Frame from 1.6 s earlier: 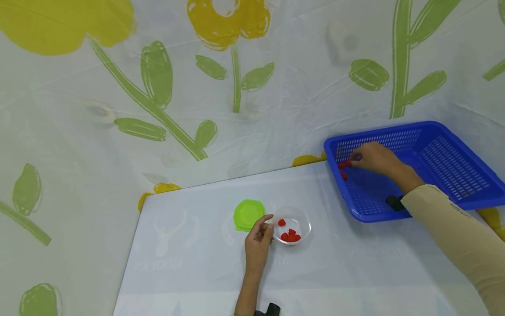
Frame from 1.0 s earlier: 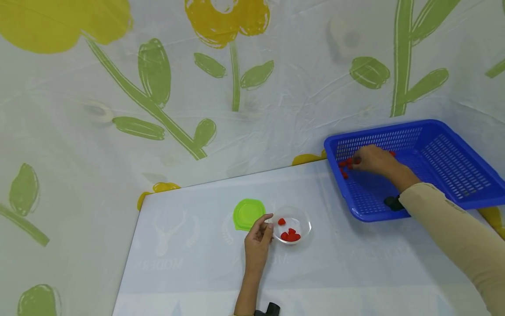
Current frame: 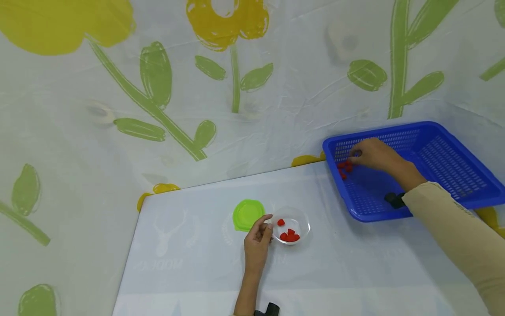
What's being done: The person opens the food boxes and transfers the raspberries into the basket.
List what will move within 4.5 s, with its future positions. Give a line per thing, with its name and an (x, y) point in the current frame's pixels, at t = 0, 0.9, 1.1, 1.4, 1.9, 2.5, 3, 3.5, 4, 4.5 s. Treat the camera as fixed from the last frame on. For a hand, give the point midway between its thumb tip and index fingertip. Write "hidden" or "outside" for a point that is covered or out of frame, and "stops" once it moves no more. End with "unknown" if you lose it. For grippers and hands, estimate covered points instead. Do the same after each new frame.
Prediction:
red raspberry: (281, 222) (281, 222) (281, 222) (281, 222) (281, 222) (281, 222) (280, 223) (282, 221) (289, 221) (309, 203)
right hand: (349, 161) (321, 188) (313, 198) (303, 210) (293, 226) (284, 226) (286, 225) (287, 225) (292, 225) (313, 207)

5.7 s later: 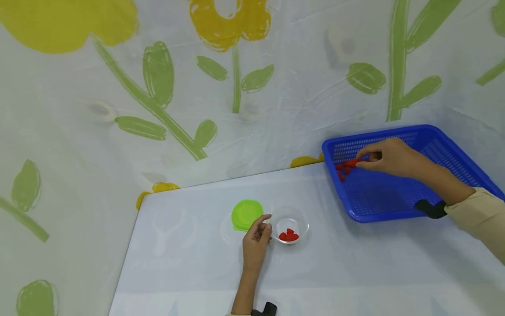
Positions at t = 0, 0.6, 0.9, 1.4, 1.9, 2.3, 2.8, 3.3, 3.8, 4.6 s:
right hand: (358, 165) (361, 157) (360, 161) (357, 170) (357, 171) (357, 171) (356, 163) (346, 178) (320, 203) (289, 233)

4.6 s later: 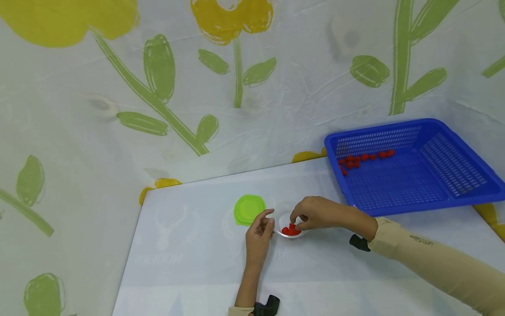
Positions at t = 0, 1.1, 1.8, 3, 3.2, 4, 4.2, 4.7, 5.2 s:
red raspberry: (291, 233) (290, 231) (297, 213) (353, 161) (359, 155) (364, 152) (364, 154) (364, 157) (365, 160)
right hand: (294, 228) (291, 233) (299, 217) (358, 163) (363, 157) (366, 154) (366, 157) (367, 163) (367, 163)

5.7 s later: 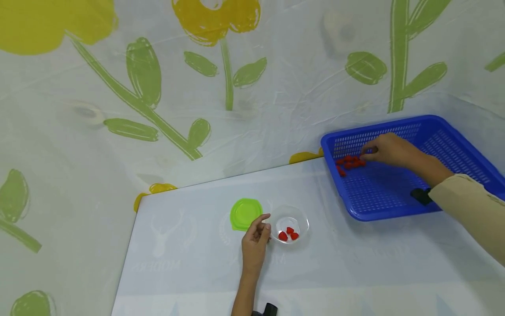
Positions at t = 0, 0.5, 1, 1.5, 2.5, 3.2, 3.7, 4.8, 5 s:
red raspberry: (290, 230) (290, 230) (290, 230) (290, 230) (290, 230) (290, 224) (297, 217) (321, 201) (325, 198)
right hand: (361, 159) (350, 167) (319, 198) (298, 222) (291, 233) (289, 228) (296, 222) (323, 206) (328, 203)

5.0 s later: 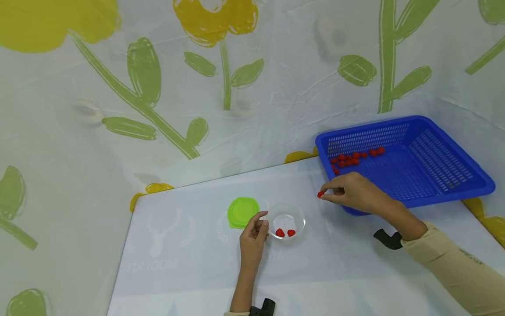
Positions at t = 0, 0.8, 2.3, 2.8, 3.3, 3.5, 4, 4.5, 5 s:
red raspberry: (320, 194) (340, 177) (363, 151) (363, 153) (364, 154) (364, 156) (362, 158) (364, 161) hidden
right hand: (323, 199) (343, 181) (365, 151) (364, 156) (365, 159) (364, 160) (362, 161) (360, 156) (349, 165)

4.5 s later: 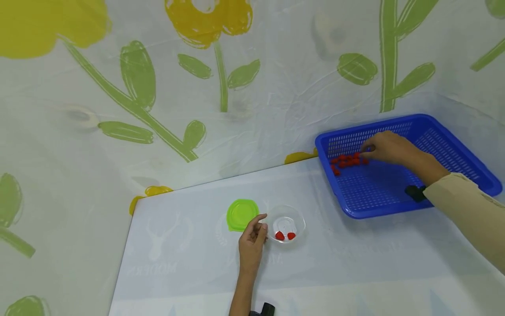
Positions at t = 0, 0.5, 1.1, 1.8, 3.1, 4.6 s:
red raspberry: (279, 235) (279, 235) (279, 235) (279, 235) (278, 232) (334, 172)
right hand: (361, 156) (350, 166) (324, 197) (290, 229) (280, 237) (337, 175)

